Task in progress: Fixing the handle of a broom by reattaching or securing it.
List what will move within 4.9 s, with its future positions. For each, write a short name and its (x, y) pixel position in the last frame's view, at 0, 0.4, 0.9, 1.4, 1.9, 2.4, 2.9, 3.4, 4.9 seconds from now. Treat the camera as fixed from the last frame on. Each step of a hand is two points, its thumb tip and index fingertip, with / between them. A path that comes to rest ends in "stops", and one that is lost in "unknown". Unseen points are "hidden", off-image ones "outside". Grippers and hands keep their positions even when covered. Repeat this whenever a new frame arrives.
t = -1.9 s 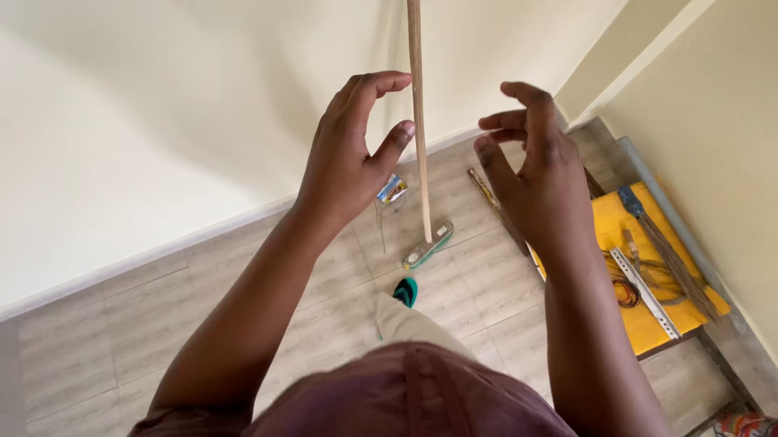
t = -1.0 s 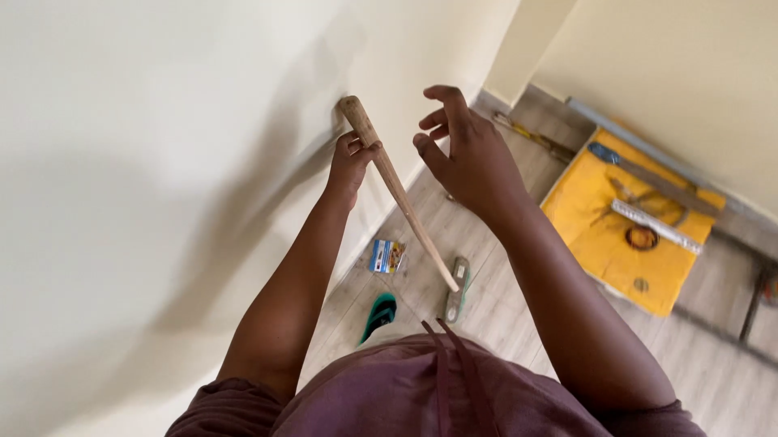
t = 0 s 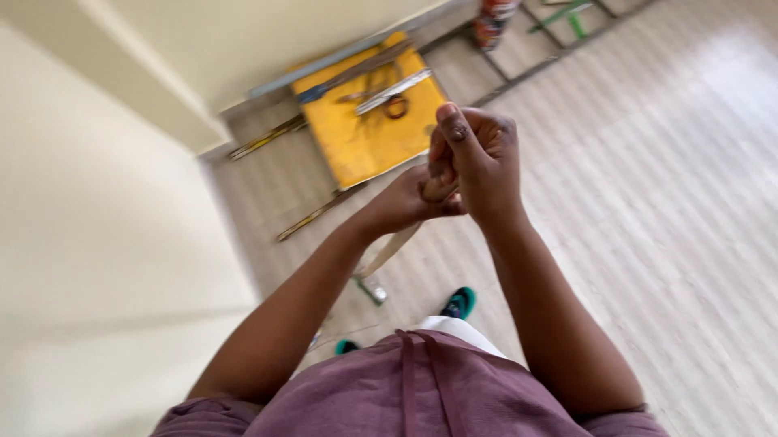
broom with wooden handle: (407, 232) (528, 169) (658, 174) (735, 122) outside outside outside outside outside
left hand: (463, 210)/(468, 184) (609, 172)/(600, 167) outside outside outside outside outside outside outside
right hand: (450, 106)/(438, 154) (665, 64)/(662, 70) outside outside outside outside outside outside outside

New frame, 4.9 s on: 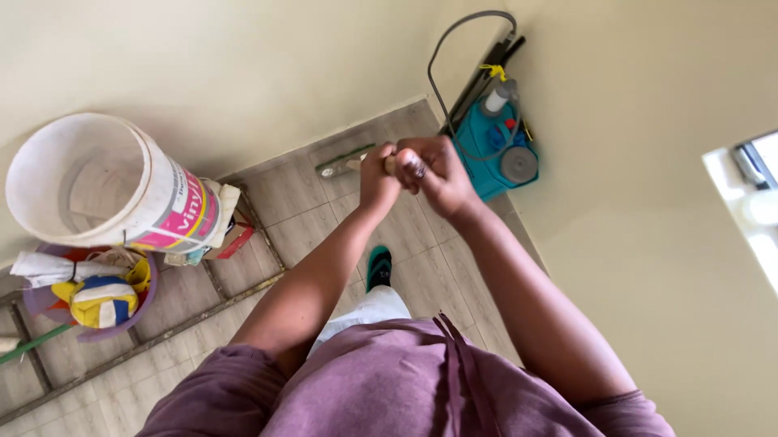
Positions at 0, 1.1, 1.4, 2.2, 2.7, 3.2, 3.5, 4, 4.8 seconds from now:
broom with wooden handle: (390, 165) (438, 121) (441, 122) (455, 116) (452, 133) (411, 121) (414, 124) (384, 116) (413, 105)
left hand: (408, 165)/(403, 164) (449, 134)/(442, 139) (455, 137)/(453, 134) (476, 132)/(460, 134) (466, 157)/(449, 153) (429, 132)/(424, 134) (433, 143)/(430, 137) (400, 127)/(396, 132) (423, 123)/(414, 127)
right hand: (403, 154)/(407, 180) (474, 38)/(482, 83) (456, 92)/(452, 117) (483, 76)/(473, 74) (481, 35)/(491, 75) (415, 84)/(418, 108) (423, 38)/(428, 76) (394, 47)/(394, 77) (439, 9)/(444, 45)

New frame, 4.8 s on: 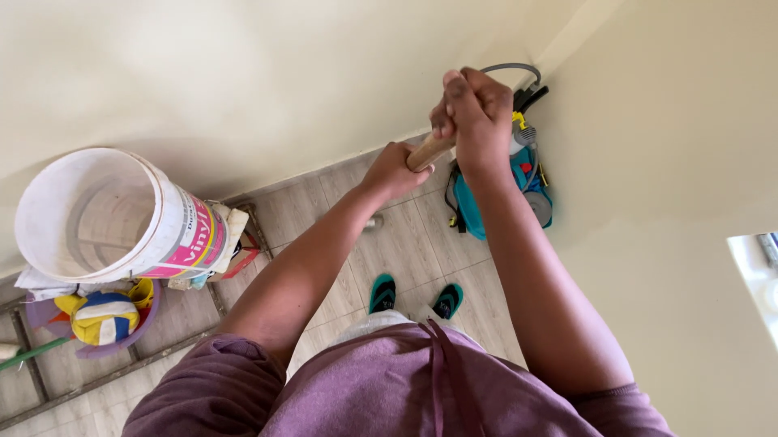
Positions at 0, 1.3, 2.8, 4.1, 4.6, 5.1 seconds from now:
broom with wooden handle: (422, 157) (333, 187) (467, 237) (484, 344) (569, 378) (625, 414)
left hand: (431, 170)/(423, 172) (360, 188)/(352, 190) (476, 245)/(468, 240) (489, 330)/(493, 319) (561, 371)/(560, 356) (602, 406)/(600, 389)
right hand: (453, 76)/(456, 111) (328, 154)/(338, 180) (521, 190)/(514, 220) (554, 350)/(535, 375) (664, 412)/(638, 434) outside

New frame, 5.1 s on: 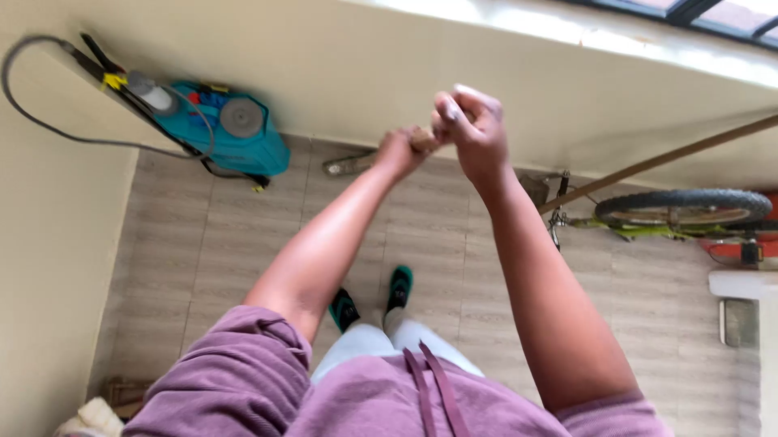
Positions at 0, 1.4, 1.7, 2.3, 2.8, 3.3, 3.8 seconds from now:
broom with wooden handle: (422, 141) (557, 170) (537, 207) (528, 204) (540, 206) (547, 206) (529, 207)
left hand: (434, 148)/(424, 139) (550, 179)/(544, 175) (518, 221)/(505, 219) (522, 201)/(512, 183) (532, 211)/(514, 211) (537, 202)/(524, 198) (518, 210)/(506, 215)
right hand: (441, 96)/(444, 117) (619, 131)/(609, 160) (604, 137)/(593, 171) (569, 193)/(561, 212) (594, 144)/(593, 169) (622, 154)/(619, 192) (584, 137)/(591, 175)

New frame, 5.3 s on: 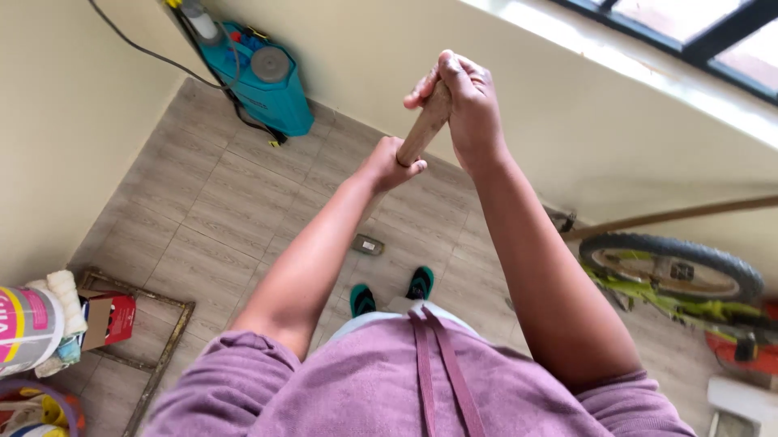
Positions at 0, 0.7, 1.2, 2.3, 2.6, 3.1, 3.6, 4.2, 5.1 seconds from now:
broom with wooden handle: (412, 146) (365, 170) (367, 184) (380, 194) (399, 177) (405, 194) (398, 215) (388, 231) (390, 302)
left hand: (425, 167)/(411, 168) (387, 181)/(384, 178) (392, 195)/(381, 160) (401, 200)/(396, 151) (424, 179)/(424, 166) (419, 204)/(408, 206) (410, 218)/(405, 222) (418, 219)/(416, 214) (418, 261)/(422, 263)
right hand: (445, 55)/(427, 89) (355, 83)/(364, 128) (376, 86)/(376, 131) (417, 93)/(412, 133) (426, 100)/(420, 143) (440, 111)/(434, 141) (446, 116)/(439, 162) (392, 201)/(396, 246) (390, 309)/(392, 336)

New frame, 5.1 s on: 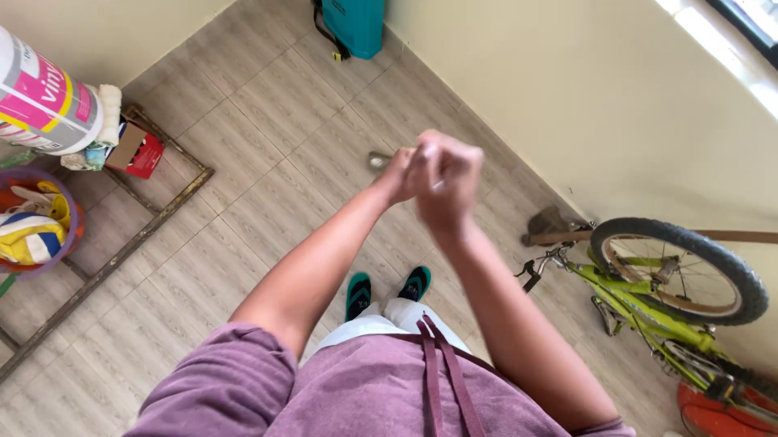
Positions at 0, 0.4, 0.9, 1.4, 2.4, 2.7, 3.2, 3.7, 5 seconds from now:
broom with wooden handle: (411, 174) (429, 175) (422, 192) (429, 179) (415, 197) (448, 196) (435, 236) (422, 231) (423, 225)
left hand: (439, 162)/(441, 167) (435, 191)/(439, 190) (437, 189)/(428, 148) (447, 189)/(436, 187) (449, 183)/(452, 187) (460, 207)/(451, 200) (439, 239)/(433, 232) (438, 232)/(431, 220) (430, 230)/(424, 227)
right hand: (433, 139)/(421, 173) (487, 94)/(467, 137) (495, 115)/(472, 152) (478, 116)/(456, 154) (429, 173)/(420, 199) (507, 135)/(488, 172) (521, 172)/(504, 211) (446, 204)/(433, 241) (470, 153)/(456, 192)

